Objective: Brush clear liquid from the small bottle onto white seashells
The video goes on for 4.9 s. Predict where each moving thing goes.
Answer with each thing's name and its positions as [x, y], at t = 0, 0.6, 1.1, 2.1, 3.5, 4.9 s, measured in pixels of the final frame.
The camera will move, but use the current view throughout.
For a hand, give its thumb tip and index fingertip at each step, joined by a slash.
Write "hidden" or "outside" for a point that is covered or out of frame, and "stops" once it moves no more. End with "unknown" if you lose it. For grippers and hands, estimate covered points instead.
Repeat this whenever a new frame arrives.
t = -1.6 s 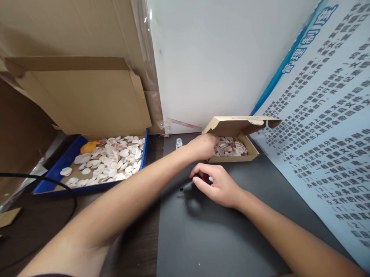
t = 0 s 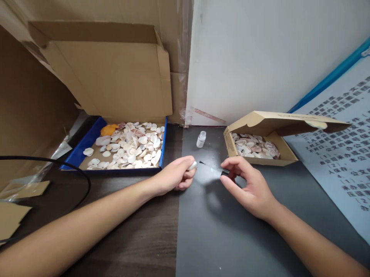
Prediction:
left hand: [194, 159]/[186, 170] [199, 166]/[194, 171] [200, 169]/[195, 170] [199, 172]/[196, 172] [198, 172]/[195, 172] [202, 173]/[197, 174]

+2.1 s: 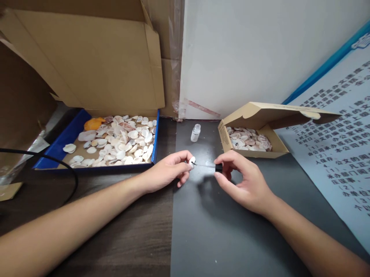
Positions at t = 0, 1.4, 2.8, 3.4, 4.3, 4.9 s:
small brush with black cap: [209, 166] [211, 165] [212, 163] [217, 163] [215, 164] [214, 165]

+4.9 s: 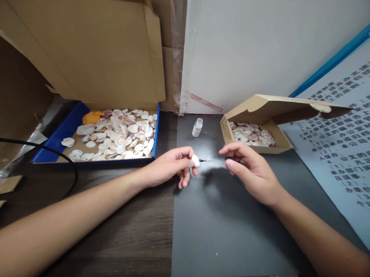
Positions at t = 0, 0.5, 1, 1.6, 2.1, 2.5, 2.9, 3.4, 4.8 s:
small brush with black cap: [216, 160] [218, 160] [216, 162] [212, 166] [215, 164] [215, 165] [212, 167] stops
right hand: [223, 162]/[219, 157] [218, 166]/[216, 162] [217, 168]/[216, 162] [221, 168]/[216, 161] [220, 169]/[218, 162] [220, 168]/[216, 164] stops

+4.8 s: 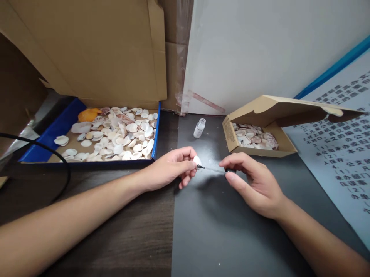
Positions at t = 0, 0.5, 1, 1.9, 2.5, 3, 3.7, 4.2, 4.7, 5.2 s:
right hand: [223, 173]/[220, 168] [223, 173]/[221, 167] [227, 173]/[224, 166] [225, 172]/[223, 169] [223, 175]/[224, 175] [222, 178]/[219, 177] [223, 175]/[221, 172] [225, 173]/[223, 166] [224, 172]/[223, 163] [225, 174]/[223, 167]

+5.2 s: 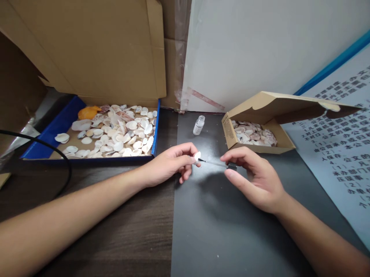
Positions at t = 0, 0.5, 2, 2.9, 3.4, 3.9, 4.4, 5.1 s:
small brush with black cap: [218, 164] [221, 158] [222, 154] [222, 152] [216, 157] [219, 153] [220, 150] [218, 154]
right hand: [224, 169]/[222, 162] [225, 165]/[224, 160] [226, 161]/[226, 155] [225, 161]/[224, 154] [223, 163]/[222, 156] [225, 161]/[223, 153] [226, 160]/[223, 152] [227, 160]/[221, 155]

